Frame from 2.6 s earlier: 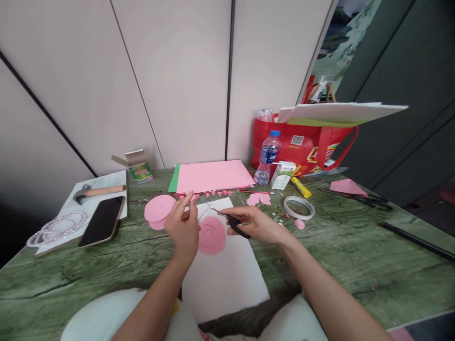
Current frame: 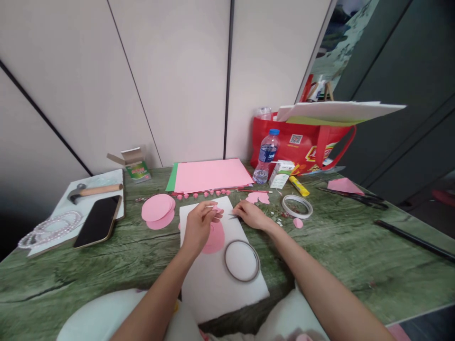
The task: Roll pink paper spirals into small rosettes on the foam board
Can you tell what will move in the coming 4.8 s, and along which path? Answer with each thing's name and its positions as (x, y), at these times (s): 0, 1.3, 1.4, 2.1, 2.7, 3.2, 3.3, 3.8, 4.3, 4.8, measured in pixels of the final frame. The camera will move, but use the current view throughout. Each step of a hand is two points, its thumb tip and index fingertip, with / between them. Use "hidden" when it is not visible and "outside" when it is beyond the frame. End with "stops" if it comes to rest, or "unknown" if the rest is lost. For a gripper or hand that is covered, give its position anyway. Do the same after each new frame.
thin roll of tape: (242, 260) (242, 260) (242, 260) (242, 261) (251, 241) stops
left hand: (219, 210)/(218, 206) (222, 212)/(225, 208) (221, 210)/(223, 208) (215, 208)/(217, 204) (220, 210)/(222, 206) (220, 212)/(225, 210) (220, 213)/(225, 210) (222, 213)/(228, 212) (220, 210)/(222, 206) (222, 212)/(225, 208)
right hand: (234, 210)/(238, 218) (224, 212)/(226, 211) (224, 211)/(224, 210) (238, 243)/(234, 235) (226, 210)/(223, 213) (226, 211)/(225, 215) (228, 211)/(225, 215) (227, 212)/(226, 217) (253, 203)/(250, 201) (231, 211)/(228, 215)

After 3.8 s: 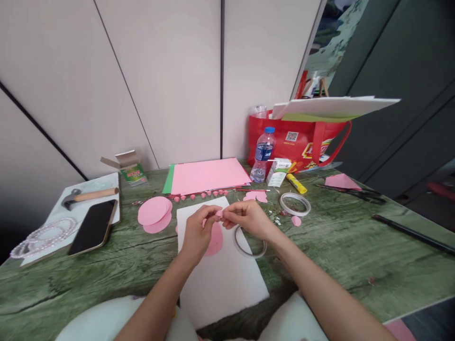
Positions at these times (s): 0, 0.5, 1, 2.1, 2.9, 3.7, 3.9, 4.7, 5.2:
small pink paper rosette: (219, 215) (216, 210) (219, 213) (214, 216) (217, 217) (217, 216) (217, 205) (198, 197) (202, 197)
left hand: (219, 215)/(224, 213) (216, 212)/(218, 207) (218, 214)/(221, 210) (217, 216)/(222, 213) (220, 215)/(222, 208) (218, 213)/(221, 215) (201, 204)/(205, 206) (151, 202)/(153, 197) (177, 203)/(176, 202)
right hand: (223, 214)/(222, 219) (250, 203)/(247, 201) (227, 212)/(225, 216) (222, 220)/(214, 218) (222, 215)/(214, 212) (218, 218)/(216, 214) (217, 207)/(215, 205) (196, 200)/(197, 201) (223, 213)/(220, 208)

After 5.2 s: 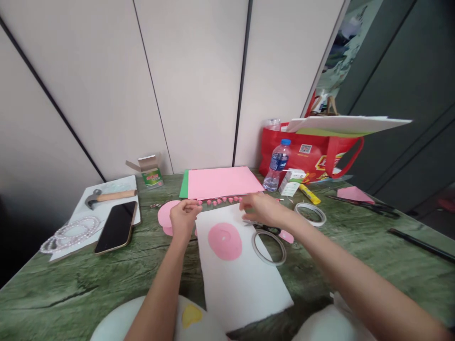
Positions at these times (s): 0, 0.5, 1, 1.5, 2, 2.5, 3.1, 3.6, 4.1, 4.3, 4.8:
small pink paper rosette: (219, 201) (219, 201) (225, 199) (217, 200) (238, 210) (238, 211) (241, 219) (241, 226) (242, 226) (242, 226) (240, 220)
left hand: (201, 205)/(198, 204) (221, 237)/(216, 223) (217, 231)/(217, 225) (212, 220)/(213, 217) (242, 221)/(237, 208) (239, 212)/(240, 212) (242, 214)/(246, 212) (244, 223)/(241, 210) (245, 225)/(241, 211) (245, 226)/(241, 212) (243, 218)/(239, 209)
right hand: (245, 217)/(241, 212) (267, 261)/(257, 249) (228, 204)/(225, 201) (218, 202)/(216, 200) (242, 213)/(239, 211) (249, 211)/(243, 207) (247, 217)/(242, 216) (244, 229)/(244, 226) (245, 230)/(246, 228) (245, 230)/(247, 230) (246, 223)/(243, 220)

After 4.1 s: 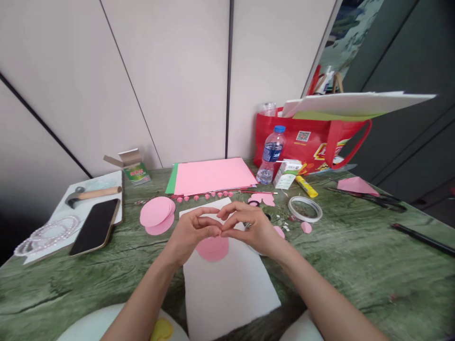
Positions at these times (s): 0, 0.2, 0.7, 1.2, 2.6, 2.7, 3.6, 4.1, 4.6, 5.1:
small pink paper rosette: (220, 230) (220, 230) (217, 224) stops
left hand: (223, 230)/(221, 212) (223, 230)/(221, 213) (219, 223)/(218, 210) (218, 221)/(216, 211) (218, 217)/(216, 221) (218, 217)/(217, 222) (216, 215)/(214, 217) (216, 216)/(218, 217) (216, 218)/(214, 218) (217, 219)/(214, 211)
right hand: (222, 236)/(223, 234) (222, 235)/(224, 235) (223, 229)/(219, 225) (225, 225)/(220, 227) (227, 224)/(221, 226) (226, 225)/(222, 226) (219, 224)/(217, 218) (224, 222)/(217, 217) (221, 225)/(219, 227) (220, 226)/(218, 220)

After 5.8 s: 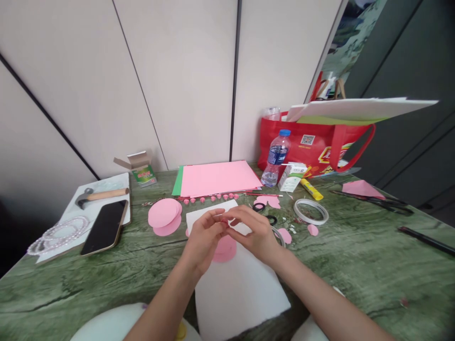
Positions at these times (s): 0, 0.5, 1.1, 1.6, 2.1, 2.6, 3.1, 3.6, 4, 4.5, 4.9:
small pink paper rosette: (224, 221) (213, 198) (211, 199) (219, 197) stops
spiral-cut pink paper circle: (225, 246) (225, 246) (225, 246) (225, 246) (217, 241) (218, 240) (218, 239) (222, 216) (222, 213) (218, 224) (215, 226)
left hand: (230, 223)/(226, 211) (186, 206)/(180, 198) (192, 217)/(191, 208) (215, 249)/(209, 229) (212, 247)/(208, 225) (214, 247)/(208, 228) (215, 246)/(207, 224) (207, 204)/(209, 220) (213, 207)/(218, 207) (212, 207)/(214, 206) (213, 209)/(212, 210)
right hand: (229, 227)/(222, 219) (215, 199)/(211, 197) (210, 203)/(209, 200) (246, 209)/(242, 207) (229, 230)/(224, 217) (227, 231)/(225, 217) (224, 227)/(221, 222) (235, 208)/(234, 204) (233, 211)/(233, 205) (225, 219)/(221, 216) (224, 219)/(223, 210)

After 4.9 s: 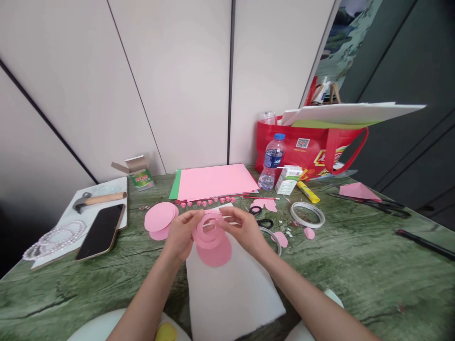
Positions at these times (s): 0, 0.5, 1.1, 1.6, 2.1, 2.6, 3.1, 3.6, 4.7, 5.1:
small black-handled scissors: (258, 219) (258, 219) (258, 219) (258, 219) (258, 219) (258, 219) (258, 219) (254, 219) (226, 225) (225, 226)
spiral-cut pink paper circle: (209, 230) (216, 246) (215, 248) (215, 250) (214, 248) (216, 242) (224, 226) (200, 213) stops
left hand: (207, 213)/(207, 214) (220, 222)/(218, 224) (219, 219)/(215, 224) (219, 218)/(214, 225) (217, 218)/(214, 225) (208, 214)/(203, 206) (227, 232)/(226, 228) (211, 216)/(209, 213) (211, 215)/(214, 221) (212, 216)/(214, 224)
right hand: (219, 223)/(218, 214) (219, 220)/(221, 226) (221, 224)/(216, 221) (222, 223)/(217, 222) (223, 229)/(220, 223) (223, 231)/(225, 224) (248, 211)/(241, 210) (266, 221)/(250, 215) (221, 239)/(219, 215) (220, 241)/(219, 217)

